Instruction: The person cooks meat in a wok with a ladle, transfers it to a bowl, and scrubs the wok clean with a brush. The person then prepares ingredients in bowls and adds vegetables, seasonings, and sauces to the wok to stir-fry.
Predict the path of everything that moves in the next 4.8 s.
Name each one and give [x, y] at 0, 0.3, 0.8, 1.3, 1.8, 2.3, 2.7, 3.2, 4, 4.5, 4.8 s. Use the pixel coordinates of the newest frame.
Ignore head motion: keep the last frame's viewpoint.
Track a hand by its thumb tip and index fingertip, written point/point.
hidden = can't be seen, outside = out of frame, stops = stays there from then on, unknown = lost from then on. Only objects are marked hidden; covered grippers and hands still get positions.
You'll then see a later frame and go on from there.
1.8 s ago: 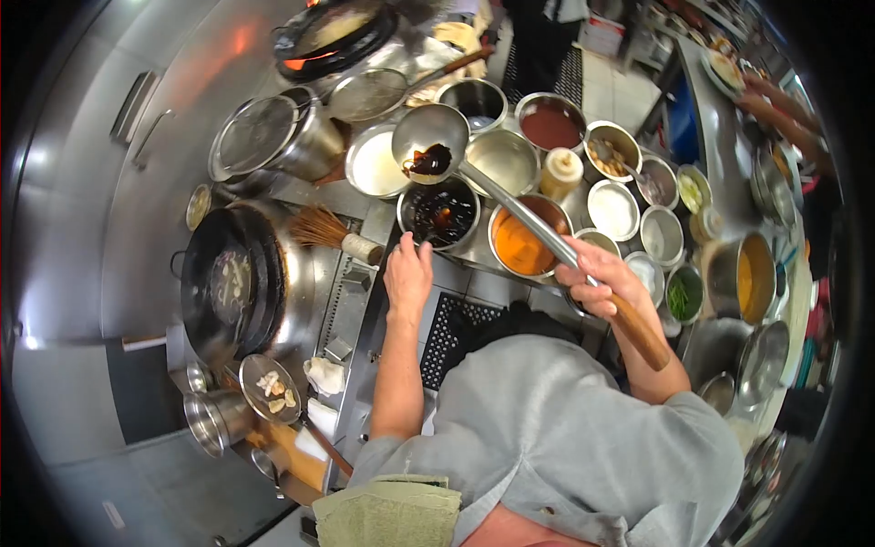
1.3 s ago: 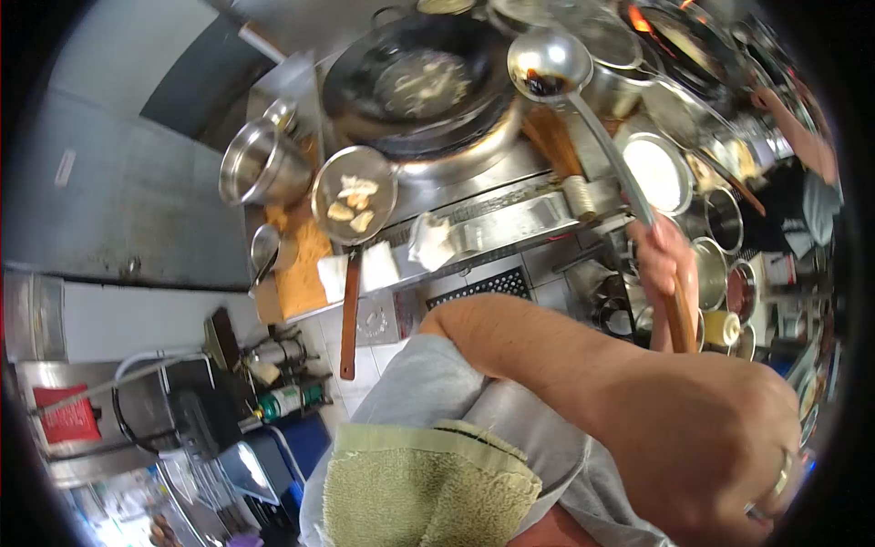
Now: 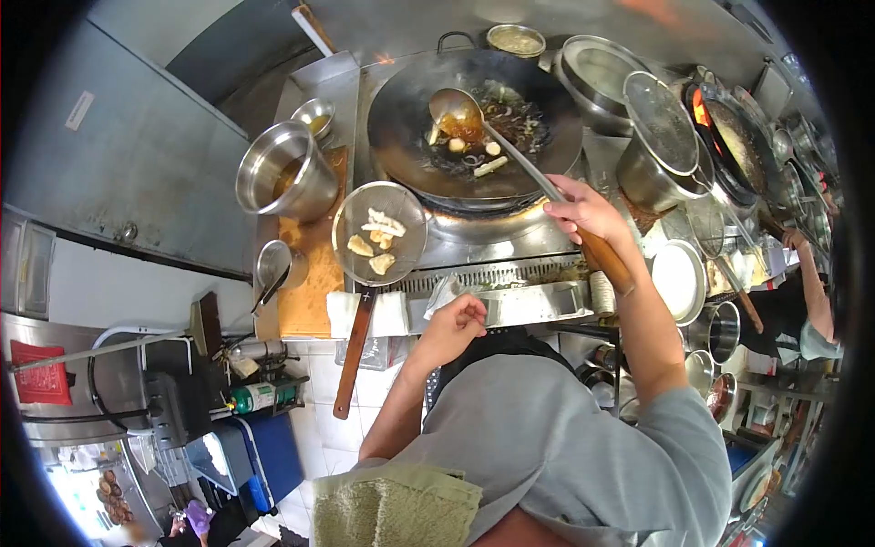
long steel ladle with wooden handle: [526, 167] [536, 155] [549, 160] [568, 236] [472, 269] [539, 456] [547, 499] [550, 497] [551, 496] [555, 496] [556, 501]
small metal seasoning spoon: hidden hidden hidden hidden [640, 462] [639, 464] [636, 504] [635, 497] [637, 494] [637, 494] [634, 525]
left hand: [477, 323]/[480, 315] [502, 319]/[488, 329] [513, 338]/[503, 332] [518, 239]/[549, 247] [473, 265]/[474, 287] [474, 483]/[489, 475] [500, 514]/[505, 508] [513, 510]/[515, 504] [515, 510]/[518, 503] [517, 510]/[520, 503] [520, 514]/[522, 509]
right hand: [547, 207]/[541, 179] [546, 197]/[545, 171] [560, 221]/[570, 177] [532, 303]/[555, 263] [602, 488]/[603, 479] [632, 476]/[639, 471] [636, 511]/[636, 507] [638, 504]/[635, 498] [642, 506]/[638, 496] [643, 506]/[638, 497] [638, 541]/[636, 532]

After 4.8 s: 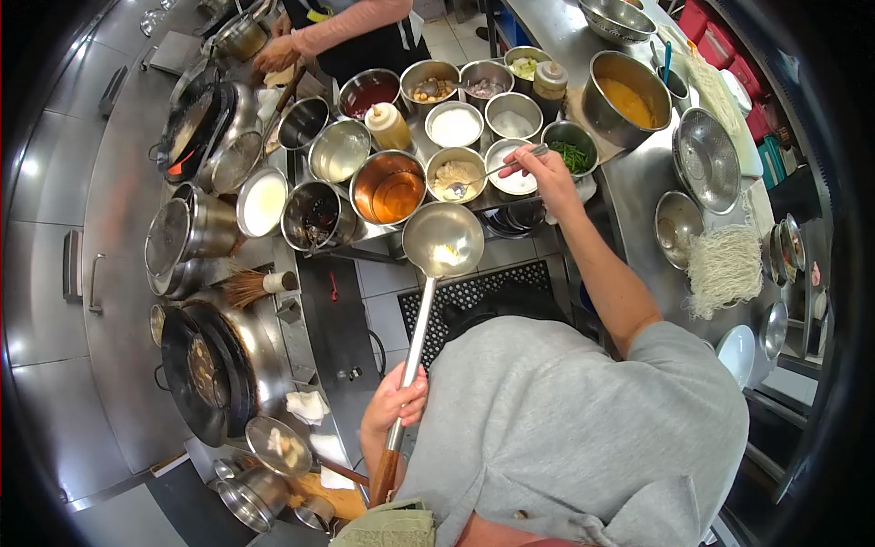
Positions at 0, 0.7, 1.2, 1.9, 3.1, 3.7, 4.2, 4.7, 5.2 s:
long steel ladle with wooden handle: [418, 332] [418, 326] [414, 324] [427, 302] [444, 283] [463, 262] [288, 374] [210, 457] [202, 419]
small metal seasoning spoon: [489, 174] [460, 115] [455, 121] [504, 111] [522, 113] [545, 100] hidden hidden hidden
amber squeeze bottle with cream cap: [387, 127] [387, 127] [387, 127] [387, 127] [387, 127] [387, 127] [387, 127] [353, 84] [189, 269]
left hand: [424, 382]/[423, 376] [422, 385]/[421, 377] [419, 387]/[417, 376] [429, 359]/[430, 348] [437, 362]/[435, 346] [457, 319]/[458, 306] [311, 424]/[307, 405] [218, 453]/[218, 455] [201, 412]/[203, 420]
right hand: [519, 151]/[507, 161] [470, 105]/[469, 110] [470, 108]/[467, 114] [530, 100]/[520, 107] [541, 101]/[534, 109] [561, 95]/[556, 96] [396, 141]/[401, 107] [342, 100]/[346, 60] [190, 277]/[179, 247]

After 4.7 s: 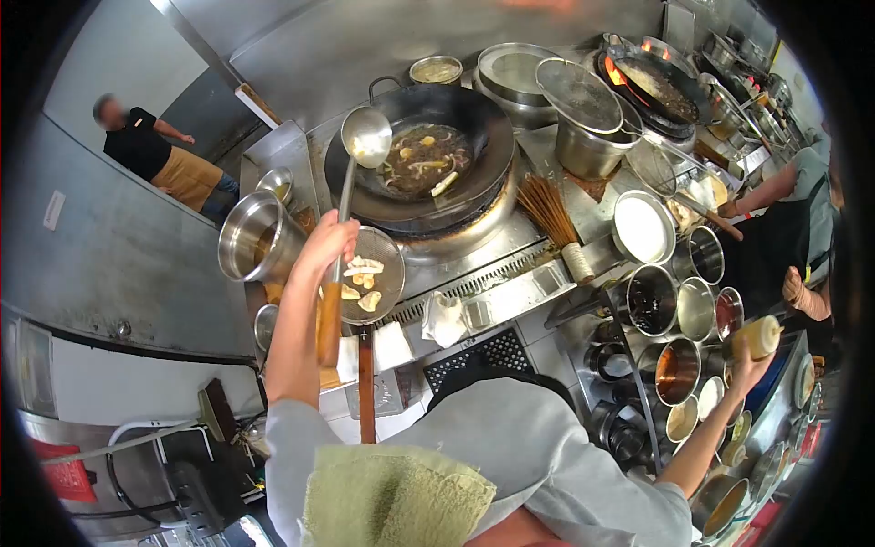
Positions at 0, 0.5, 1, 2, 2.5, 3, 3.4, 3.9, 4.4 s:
long steel ladle with wooden handle: [343, 212] [394, 188] [392, 194] [401, 204] [399, 205] [396, 210] [380, 207] [356, 205] [416, 215]
amber squeeze bottle with cream cap: [753, 341] [629, 194] [479, 119] [501, 123] [504, 122] [500, 129] [601, 209] [761, 350] [717, 355]
left hand: [357, 226]/[353, 226] [403, 184]/[394, 190] [405, 197]/[401, 205] [412, 208]/[405, 216] [412, 206]/[404, 218] [405, 209]/[396, 221] [388, 213]/[382, 218] [369, 210]/[362, 209] [431, 213]/[427, 226]
right hand: [746, 336]/[768, 331] [626, 199]/[642, 169] [486, 136]/[483, 111] [501, 141]/[489, 117] [506, 140]/[494, 115] [494, 148]/[496, 115] [601, 204]/[605, 170] [756, 340]/[775, 342] [745, 414]/[759, 419]

